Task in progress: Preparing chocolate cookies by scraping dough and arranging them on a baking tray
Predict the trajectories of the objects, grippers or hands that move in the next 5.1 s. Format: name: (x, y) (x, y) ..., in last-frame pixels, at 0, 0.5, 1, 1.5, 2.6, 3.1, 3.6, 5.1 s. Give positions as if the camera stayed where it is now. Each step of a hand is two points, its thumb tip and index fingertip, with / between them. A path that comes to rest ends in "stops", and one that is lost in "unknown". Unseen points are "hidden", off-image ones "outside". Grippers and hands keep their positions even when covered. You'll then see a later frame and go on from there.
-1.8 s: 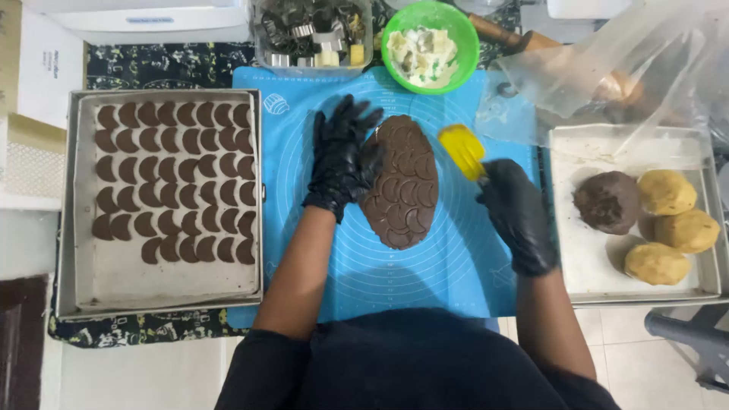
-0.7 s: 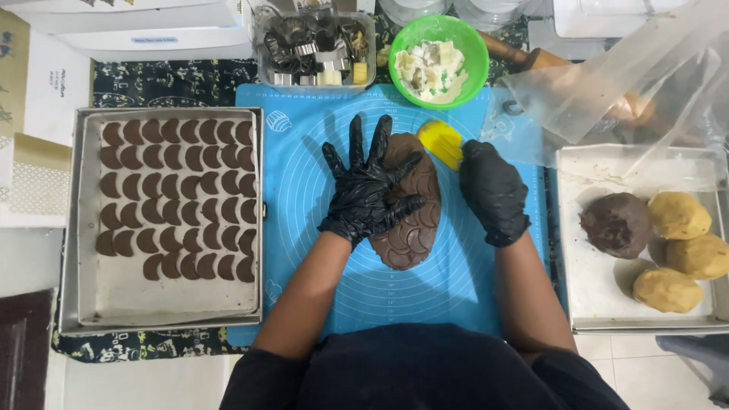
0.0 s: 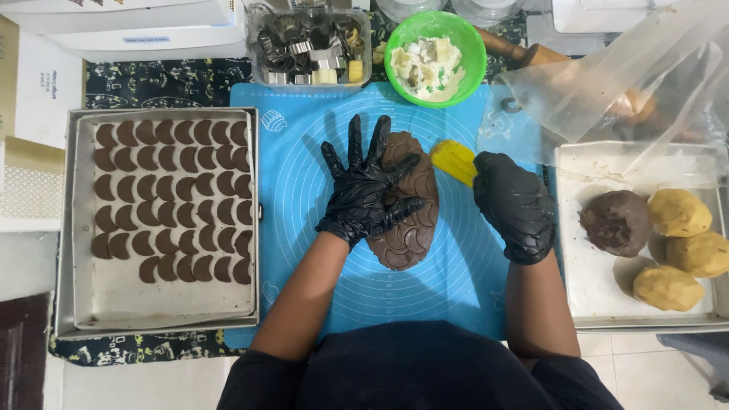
yellow spatula: (460, 165) (456, 167) (454, 161) (454, 159) (454, 157) (424, 150) (413, 144) (457, 138)
crescent chocolate cookie: hidden hidden hidden hidden (426, 160) (391, 146) (382, 144) (402, 160)
left hand: (422, 200)/(419, 154) (423, 207)/(417, 147) (425, 210)/(421, 148) (422, 199)/(420, 158) (421, 200)/(423, 148) (384, 159)/(365, 120) (376, 154)/(357, 123) (403, 165)/(395, 134)
right hand: (482, 175)/(480, 164) (465, 176)/(472, 162) (474, 178)/(464, 157) (480, 170)/(467, 153) (466, 168)/(467, 148) (439, 165)/(441, 144) (440, 148)/(432, 139) (409, 177)/(413, 159)

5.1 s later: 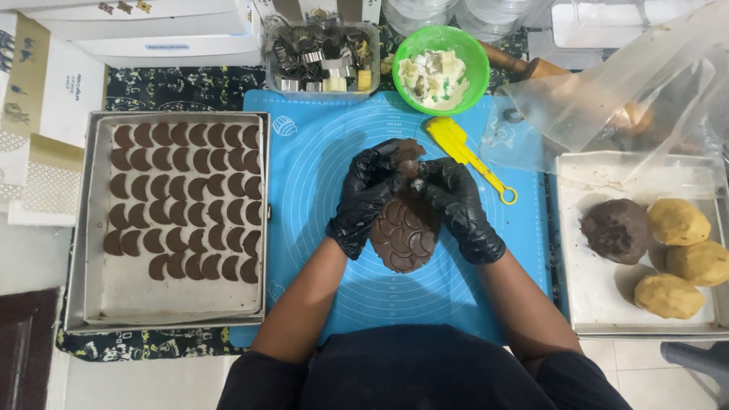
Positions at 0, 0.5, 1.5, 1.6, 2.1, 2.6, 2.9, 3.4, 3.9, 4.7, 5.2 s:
yellow spatula: (460, 148) (460, 148) (450, 140) (448, 138) (448, 139) (449, 139) (449, 139) (450, 141) (451, 141) (461, 147) (476, 142)
crescent chocolate cookie: (408, 169) (408, 171) (204, 198) (174, 222) (96, 273) (128, 268) (137, 271) (136, 270) (139, 264) stops
left hand: (409, 173)/(401, 143) (412, 178)/(405, 164) (200, 213)/(177, 196) (183, 227)/(161, 213) (104, 270)/(82, 281) (135, 273)/(125, 258) (140, 271)/(128, 258) (127, 273)/(124, 261) (135, 281)/(134, 268) (334, 210)/(324, 183) (390, 157)/(382, 131)
right hand: (414, 185)/(418, 168) (418, 187)/(422, 171) (469, 146)/(469, 142) (468, 147)/(466, 142) (466, 150)/(462, 140) (465, 156)/(459, 145) (468, 154)/(465, 151) (470, 156)/(464, 146) (471, 154)/(462, 147) (475, 171)/(485, 158) (492, 161)/(505, 141)

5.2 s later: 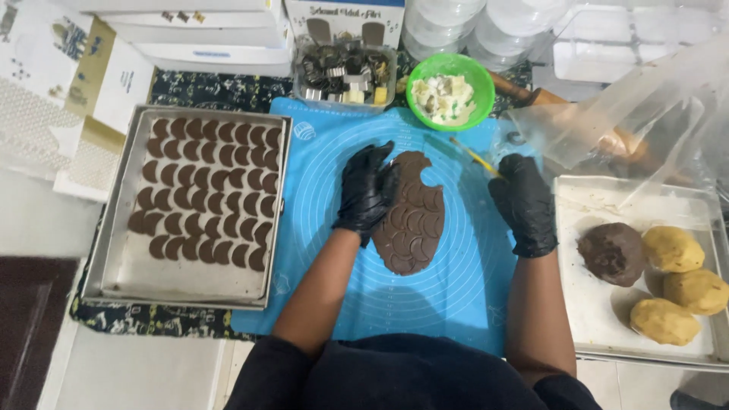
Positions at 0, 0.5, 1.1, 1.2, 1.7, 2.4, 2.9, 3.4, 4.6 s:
yellow spatula: (480, 161) (494, 154) (442, 152) (440, 152) (435, 149) (435, 157) (430, 159) (432, 161) (459, 150)
left hand: (399, 167)/(394, 143) (374, 152)/(371, 139) (399, 177)/(391, 136) (401, 175)/(392, 140) (401, 176)/(391, 140) (401, 164)/(383, 133) (408, 185)/(396, 138) (406, 184)/(394, 138) (401, 178)/(393, 138)
right hand: (493, 180)/(507, 163) (480, 165)/(508, 170) (454, 159)/(466, 158) (447, 164)/(459, 159) (447, 175)/(465, 149) (440, 177)/(462, 159) (446, 171)/(457, 165) (445, 167)/(459, 157) (473, 158)/(482, 162)

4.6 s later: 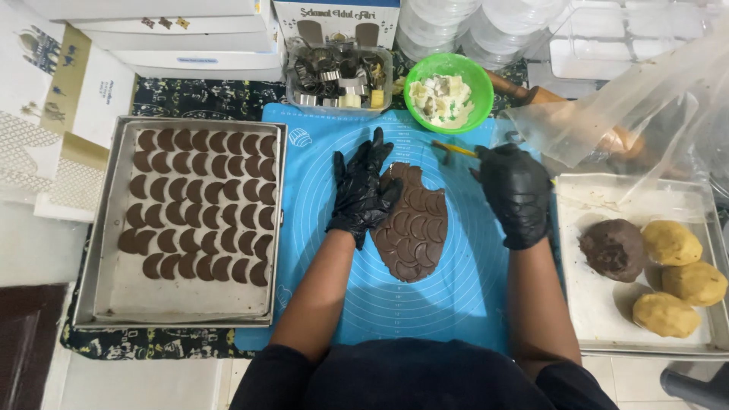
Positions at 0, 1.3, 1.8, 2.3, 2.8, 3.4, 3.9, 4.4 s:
yellow spatula: (460, 150) (458, 179) (443, 161) (441, 167) (440, 171) (444, 171) (445, 166) (446, 174)
left hand: (401, 181)/(391, 140) (419, 158)/(415, 133) (407, 181)/(406, 155) (418, 175)/(418, 151) (420, 153)/(415, 135) (423, 165)/(405, 140) (417, 173)/(415, 153) (414, 168)/(408, 144)
right hand: (475, 159)/(483, 161) (471, 185)/(487, 170) (445, 171)/(462, 155) (443, 176)/(460, 160) (444, 179)/(461, 160) (449, 181)/(466, 168) (458, 179)/(469, 166) (455, 185)/(470, 162)

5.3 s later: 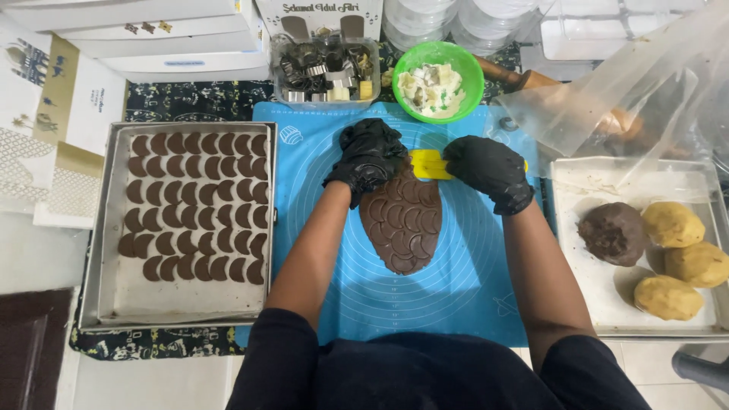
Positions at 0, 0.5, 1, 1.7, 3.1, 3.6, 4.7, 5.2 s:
yellow spatula: (434, 165) (438, 160) (427, 152) (446, 133) (451, 135) (438, 144) (432, 149) (433, 151)
crescent chocolate cookie: (406, 167) (411, 159) (402, 145) (409, 134) (401, 120) (218, 204) (123, 267) (122, 268)
left hand: (404, 164)/(395, 146) (413, 151)/(404, 137) (394, 145)/(405, 135) (385, 143)/(392, 127) (394, 128)/(394, 115) (209, 216)/(201, 191) (123, 264)/(117, 256) (115, 276)/(117, 264)
right hand: (440, 165)/(449, 152) (451, 171)/(455, 157) (440, 160)/(453, 157) (456, 147)/(466, 149) (455, 159)/(462, 156) (448, 159)/(460, 156) (447, 165)/(457, 158) (449, 166)/(456, 160)

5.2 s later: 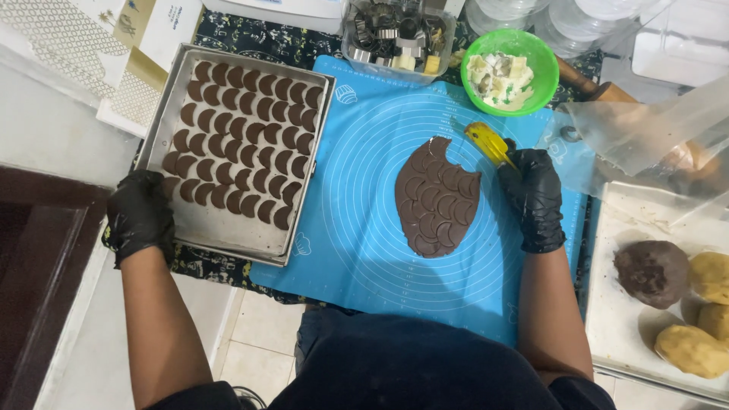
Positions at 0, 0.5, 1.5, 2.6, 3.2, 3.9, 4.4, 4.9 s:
yellow spatula: (491, 146) (493, 144) (497, 143) (508, 144) (533, 151) (534, 132) (484, 142) (470, 127)
left hand: (160, 192)/(164, 182) (169, 179)/(168, 183) (162, 202)/(166, 212) (491, 199)/(505, 145) (504, 162)/(500, 115) (454, 130)/(468, 105) (432, 142)/(440, 113) (453, 118)/(459, 98)
right hand: (504, 165)/(513, 161) (508, 165)/(517, 159) (509, 161)/(520, 159) (516, 159)/(520, 159) (546, 165)/(551, 162) (541, 153)/(547, 153) (490, 155)/(499, 145) (481, 156)/(498, 150)

